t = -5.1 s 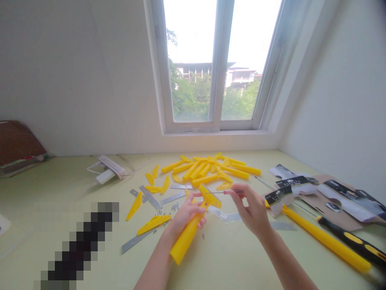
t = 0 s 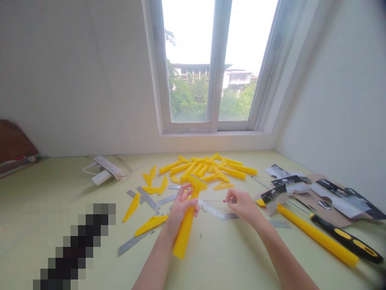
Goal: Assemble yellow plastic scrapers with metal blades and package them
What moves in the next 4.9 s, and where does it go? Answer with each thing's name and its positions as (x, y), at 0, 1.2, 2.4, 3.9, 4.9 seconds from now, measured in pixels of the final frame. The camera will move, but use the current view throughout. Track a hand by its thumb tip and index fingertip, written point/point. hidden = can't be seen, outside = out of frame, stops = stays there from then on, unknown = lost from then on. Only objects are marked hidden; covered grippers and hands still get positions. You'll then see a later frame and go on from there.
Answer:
assembled yellow scraper: (188, 216) (185, 213) (183, 194) (182, 190) (191, 192)
black and white cardboard sleeve: (292, 184) (292, 185) (205, 206) (208, 198) (216, 202)
left hand: (198, 199)/(191, 183) (192, 195)/(185, 185) (178, 185)/(176, 180) (179, 185)/(176, 181) (187, 189)/(186, 182)
right hand: (233, 203)/(228, 203) (288, 184)/(297, 184) (216, 194)/(208, 191) (216, 196)/(216, 180) (217, 189)/(213, 189)

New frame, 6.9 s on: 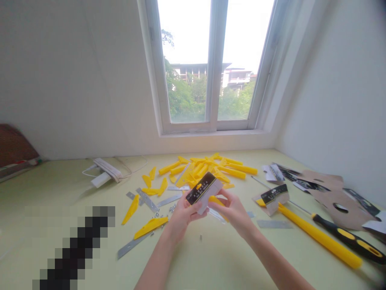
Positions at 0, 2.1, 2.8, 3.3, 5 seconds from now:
assembled yellow scraper: (208, 197) (310, 217) (307, 221) stops
black and white cardboard sleeve: (204, 193) (278, 195) (269, 198) (270, 197) (273, 195)
yellow scraper handle: (202, 181) (202, 181) (202, 181) (202, 181) (208, 229)
left hand: (203, 202)/(200, 190) (191, 193)/(195, 197) (193, 194)/(195, 198) (189, 193)/(192, 197) (192, 191)/(201, 191)
right hand: (210, 202)/(208, 191) (291, 191)/(287, 194) (275, 192)/(278, 195) (266, 185)/(267, 181) (198, 200)/(199, 182)

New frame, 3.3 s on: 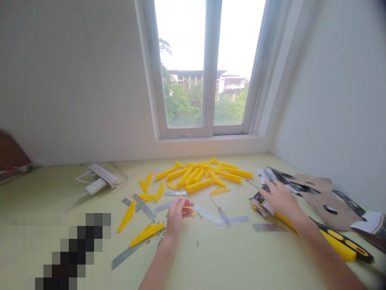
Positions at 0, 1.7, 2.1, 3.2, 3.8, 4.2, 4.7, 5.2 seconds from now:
yellow scraper handle: (200, 186) (204, 233) (193, 233) (175, 237) (182, 240) (187, 240) stops
metal scraper blade: (209, 216) hidden hidden (203, 210) (207, 197) (201, 204) stops
left hand: (186, 199)/(189, 202) (189, 196)/(198, 196) (183, 196)/(185, 198) (175, 197)/(178, 201) (178, 194)/(187, 204) (186, 196)/(196, 206) (188, 196)/(201, 206) (188, 197)/(199, 207)
right hand: (261, 189)/(261, 184) (195, 205)/(196, 187) (197, 216)/(198, 182) (212, 210)/(209, 214) (208, 196)/(205, 193) (202, 201)/(200, 197) stops

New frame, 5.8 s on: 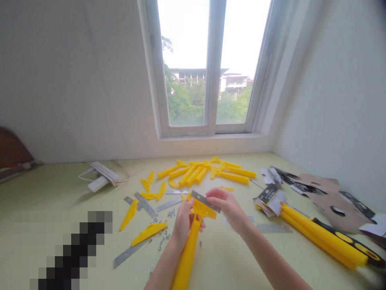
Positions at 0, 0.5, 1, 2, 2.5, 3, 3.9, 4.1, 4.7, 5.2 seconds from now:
yellow scraper handle: (191, 240) (191, 240) (190, 240) (190, 241) (188, 241) (191, 241) (195, 243) (196, 243) (199, 243) (204, 242)
metal scraper blade: (206, 201) (202, 205) (197, 203) (200, 193) (194, 201) stops
left hand: (193, 198)/(198, 204) (195, 200)/(198, 203) (194, 200)/(196, 202) (189, 196)/(186, 194) (186, 197)/(184, 194) (183, 195)/(186, 192) (187, 199)/(184, 189) (187, 199)/(186, 190) (188, 197)/(185, 190) (189, 196)/(186, 192)
right hand: (208, 199)/(207, 197) (202, 201)/(204, 200) (201, 203)/(201, 201) (207, 198)/(205, 200) (204, 203)/(199, 202) (203, 202)/(198, 201) (204, 201)/(200, 198) (204, 201)/(199, 199) (204, 201)/(200, 199) (203, 199)/(203, 202)

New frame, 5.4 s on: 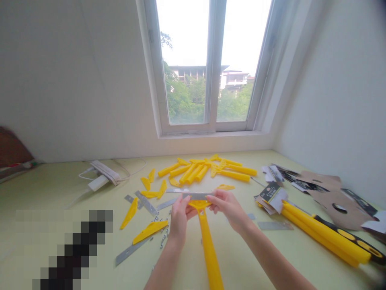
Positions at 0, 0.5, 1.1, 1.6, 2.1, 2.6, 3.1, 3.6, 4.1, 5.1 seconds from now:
yellow scraper handle: (207, 239) (207, 240) (217, 269) (216, 267) (203, 238) (205, 238) (207, 238) (208, 239) (211, 239) (211, 239)
metal scraper blade: (198, 197) (196, 197) (236, 246) (234, 242) (196, 197) (194, 197) (198, 200) (193, 200) (192, 199) hidden
yellow plastic clamp plate: hidden hidden (190, 204) (189, 202) (221, 178) (222, 182) (209, 189) (200, 198) stops
left hand: (192, 195)/(194, 194) (192, 195)/(195, 195) (221, 229)/(227, 232) (218, 225)/(221, 230) (188, 199)/(191, 198) (187, 198)/(190, 199) (192, 198)/(196, 198) (195, 199)/(198, 198) (196, 198)/(200, 197) (197, 195)/(201, 198)
right hand: (206, 196)/(209, 200) (208, 193)/(204, 195) (203, 205)/(200, 206) (194, 205)/(195, 212) (225, 185)/(224, 180) (224, 181)/(222, 180) (213, 188)/(214, 183) (205, 198)/(203, 195) stops

